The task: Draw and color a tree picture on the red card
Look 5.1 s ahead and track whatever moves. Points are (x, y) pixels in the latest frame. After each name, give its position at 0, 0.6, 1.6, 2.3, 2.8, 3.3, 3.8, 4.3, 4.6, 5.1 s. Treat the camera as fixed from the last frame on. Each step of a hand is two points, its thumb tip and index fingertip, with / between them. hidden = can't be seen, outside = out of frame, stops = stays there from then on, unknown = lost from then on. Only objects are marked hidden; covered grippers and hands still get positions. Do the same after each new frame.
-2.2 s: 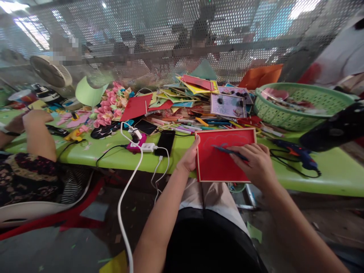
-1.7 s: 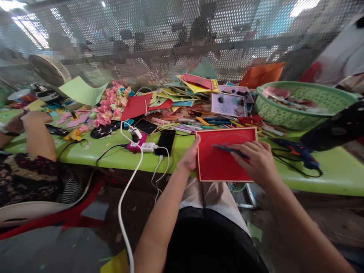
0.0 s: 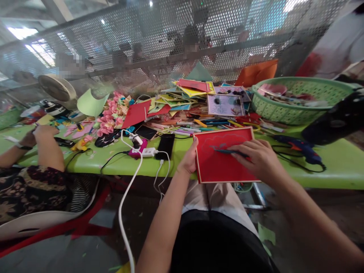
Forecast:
blue crayon pencil: (230, 152) (231, 153) (235, 158) (232, 162) (232, 168) (235, 165) (233, 168) (232, 169) (233, 167) (234, 160)
right hand: (232, 152)/(226, 150) (234, 154)/(228, 152) (234, 157)/(229, 157) (233, 162)/(228, 162) (234, 168)/(228, 167) (235, 165)/(229, 164) (235, 168)/(228, 167) (235, 168)/(228, 166) (236, 167)/(228, 165) (234, 160)/(228, 159)

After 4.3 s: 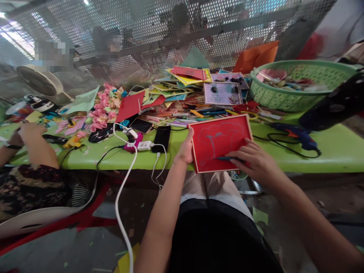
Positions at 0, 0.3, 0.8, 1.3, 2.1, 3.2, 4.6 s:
blue crayon pencil: (229, 159) (229, 157) (231, 150) (229, 145) (227, 140) (230, 149) (228, 141)
right hand: (231, 158)/(224, 157) (232, 157)/(225, 155) (231, 150)/(225, 149) (230, 145)/(224, 144) (229, 140)/(223, 140) (233, 148)/(226, 148) (231, 141)/(224, 141)

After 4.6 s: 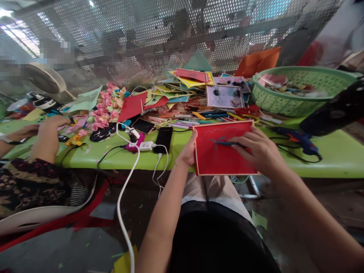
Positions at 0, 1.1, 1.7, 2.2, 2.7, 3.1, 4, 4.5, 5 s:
blue crayon pencil: (230, 143) (232, 159) (231, 162) (232, 161) (231, 159) (231, 153) (230, 145) (231, 154) (232, 154)
right hand: (233, 144)/(226, 144) (235, 158)/(227, 156) (234, 163)/(227, 161) (235, 162)/(228, 159) (234, 157)/(227, 155) (235, 152)/(228, 150) (233, 145)/(227, 144) (235, 152)/(229, 151) (235, 155)/(229, 154)

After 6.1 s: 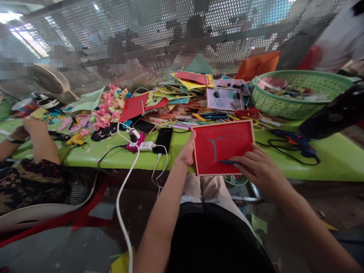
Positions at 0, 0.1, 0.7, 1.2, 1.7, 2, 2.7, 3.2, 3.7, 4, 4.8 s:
blue crayon pencil: (232, 162) (229, 162) (232, 162) (232, 161) (230, 161) (229, 160) (230, 146) (231, 144) (231, 143) (231, 146) (232, 151)
right hand: (235, 163)/(228, 161) (233, 163)/(226, 161) (235, 163)/(228, 161) (235, 162)/(229, 159) (233, 161)/(227, 160) (234, 160)/(227, 158) (234, 146)/(227, 144) (233, 144)/(225, 142) (234, 144)/(224, 141) (235, 145)/(225, 144) (234, 151)/(226, 150)

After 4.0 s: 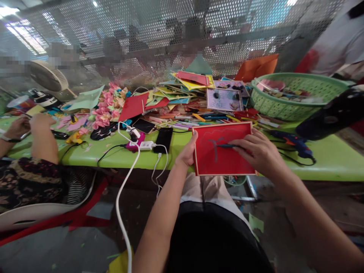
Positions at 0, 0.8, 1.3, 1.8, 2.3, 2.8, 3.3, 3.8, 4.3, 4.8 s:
blue crayon pencil: (231, 146) (232, 151) (231, 159) (229, 162) (231, 162) (231, 156) (231, 155) (231, 153) (231, 147) (229, 144)
right hand: (234, 145)/(225, 144) (234, 151)/(226, 150) (233, 158)/(227, 156) (234, 162)/(226, 159) (235, 162)/(228, 160) (236, 156)/(228, 154) (235, 154)/(227, 152) (235, 155)/(227, 153) (234, 148)/(224, 144) (234, 145)/(225, 144)

